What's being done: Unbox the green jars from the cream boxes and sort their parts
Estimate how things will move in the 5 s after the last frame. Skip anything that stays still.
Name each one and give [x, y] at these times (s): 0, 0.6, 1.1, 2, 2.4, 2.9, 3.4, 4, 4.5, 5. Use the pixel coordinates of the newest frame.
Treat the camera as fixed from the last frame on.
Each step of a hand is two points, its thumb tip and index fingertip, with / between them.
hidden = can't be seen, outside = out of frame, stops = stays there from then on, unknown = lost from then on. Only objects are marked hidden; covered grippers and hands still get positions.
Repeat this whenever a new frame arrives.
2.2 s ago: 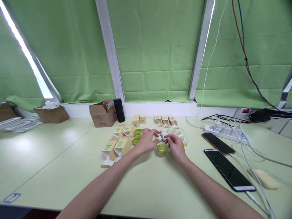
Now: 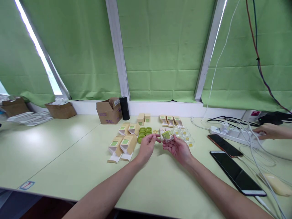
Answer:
green jar shell: [167, 136] [164, 137] [161, 139] [159, 138] [152, 133] [151, 133] [151, 132] [151, 132] [153, 134] [156, 138]
clear plastic jar cover: [167, 139] [166, 139] [164, 142] [163, 143] [165, 138] [188, 141] [192, 148] stops
white inner jar: hidden hidden hidden hidden [156, 133] [156, 133] [156, 132] [156, 133] [157, 135] [161, 136]
left hand: [157, 135]/[161, 138] [159, 135]/[159, 135] [159, 136]/[158, 136] [156, 134]/[155, 136] [151, 128]/[149, 131] [150, 129]/[149, 132] [151, 130]/[149, 133] [151, 130]/[150, 133] [153, 134]/[152, 136] [155, 138]/[152, 139]
right hand: [173, 134]/[167, 138] [169, 138]/[167, 134] [165, 142]/[167, 133] [165, 145]/[166, 133] [170, 140]/[171, 139] [193, 140]/[193, 142] [202, 150]/[199, 152] [201, 151]/[197, 151] [182, 135]/[176, 131] [165, 141]/[157, 136]

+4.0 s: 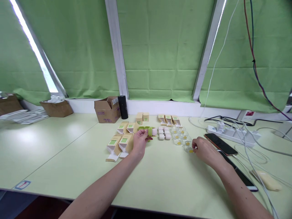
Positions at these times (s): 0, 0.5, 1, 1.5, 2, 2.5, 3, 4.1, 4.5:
green jar shell: [150, 131] [151, 133] [154, 137] [160, 134] [165, 132] [162, 134] [157, 135] [156, 137] [156, 137]
white inner jar: [155, 132] [156, 134] [160, 135] [164, 136] [165, 136] [165, 136] [161, 136] [161, 138] [160, 138]
left hand: [150, 129]/[148, 132] [152, 133]/[150, 135] [154, 137]/[151, 138] [152, 130]/[152, 137] [150, 130]/[150, 136] [154, 132]/[152, 131] [160, 138]/[159, 130] [160, 139]/[162, 134] [158, 138]/[163, 135]
right hand: [198, 149]/[195, 150] [180, 134]/[174, 130] [164, 140]/[155, 135] [163, 136]/[162, 130] [169, 132]/[168, 133] [163, 135]/[165, 131] [163, 139]/[161, 133] [163, 141]/[158, 134] [162, 141]/[157, 134]

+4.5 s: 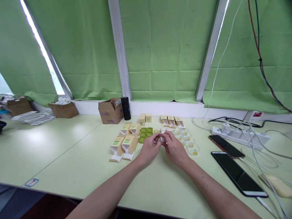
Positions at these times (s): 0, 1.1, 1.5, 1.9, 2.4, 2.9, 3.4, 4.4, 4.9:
green jar shell: [159, 138] [160, 139] [160, 137] [160, 135] [155, 131] [155, 131] [155, 131] [156, 132] [157, 132]
white inner jar: [163, 139] [165, 139] [165, 137] [172, 130] [172, 131] [173, 132] [173, 134] [170, 141] [171, 140]
left hand: [161, 139]/[165, 136] [163, 145]/[163, 134] [165, 142]/[163, 133] [163, 139]/[159, 131] [157, 134]/[153, 126] [157, 134]/[153, 126] [158, 134]/[153, 127] [158, 135]/[154, 128] [160, 138]/[155, 129]
right hand: [165, 142]/[160, 135] [165, 142]/[163, 135] [165, 139]/[164, 135] [174, 130]/[171, 130] [176, 130]/[171, 128] [170, 135]/[172, 125] [175, 137]/[172, 131] [175, 143]/[170, 141] [174, 141]/[169, 134]

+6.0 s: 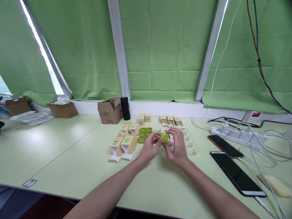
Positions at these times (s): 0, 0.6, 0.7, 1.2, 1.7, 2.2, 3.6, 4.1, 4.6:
small yellow stem piece: [167, 139] [160, 137] [160, 137] [160, 138] [159, 139] [160, 140] [163, 139] hidden hidden
left hand: [164, 139]/[161, 136] [161, 139]/[161, 135] [161, 139]/[162, 136] [160, 139]/[161, 137] [160, 140]/[161, 139] [160, 140]/[161, 140] [162, 144]/[161, 134] stops
right hand: [165, 143]/[167, 134] [164, 144]/[166, 135] [165, 144]/[166, 135] [165, 144]/[165, 135] [164, 145]/[163, 136] [164, 146]/[163, 136] [166, 143]/[163, 134] [167, 142]/[162, 137] [168, 141]/[162, 141]

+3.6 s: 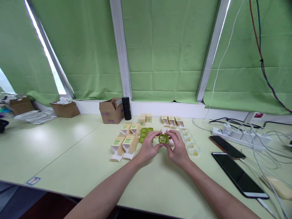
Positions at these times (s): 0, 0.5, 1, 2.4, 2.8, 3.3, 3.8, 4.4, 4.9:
green jar shell: [164, 139] [162, 139] [164, 141] [163, 139] [157, 134] [151, 129] [151, 128] [152, 129] [150, 127]
left hand: [163, 144]/[162, 134] [161, 143]/[163, 135] [163, 145]/[165, 137] [161, 143]/[164, 135] [156, 138]/[156, 130] [152, 132]/[148, 125] [152, 132]/[148, 125] [150, 129]/[152, 132] [149, 127]/[150, 130]
right hand: [167, 143]/[164, 134] [168, 142]/[163, 137] [169, 141]/[164, 141] [168, 141]/[164, 144] [167, 141]/[164, 142] [163, 141]/[161, 143] [162, 138]/[160, 139] [160, 156]/[158, 157] [160, 156]/[157, 157]

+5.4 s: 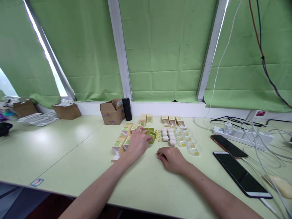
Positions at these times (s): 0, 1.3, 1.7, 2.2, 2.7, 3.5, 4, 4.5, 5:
green jar shell: [151, 136] [151, 145] [150, 145] [150, 145] [150, 145] [150, 145] [150, 145] hidden hidden
cream box with green label: [150, 119] [150, 119] [150, 119] [150, 119] [150, 119] [155, 120] [162, 125] [165, 152] [165, 152]
left hand: [150, 138]/[153, 142] [150, 146]/[151, 145] [143, 133]/[144, 133] [146, 121]/[145, 116] [149, 121]/[148, 113] [153, 120]/[153, 116] [159, 127]/[160, 121] [162, 157]/[164, 145] [157, 154]/[160, 141]
right hand: [161, 156]/[158, 156] [161, 156]/[158, 156] [161, 157]/[157, 156] [161, 157]/[158, 156] [161, 157]/[158, 156] [161, 158]/[158, 157] [176, 132]/[173, 132] [175, 145]/[171, 143] [174, 155]/[167, 145]

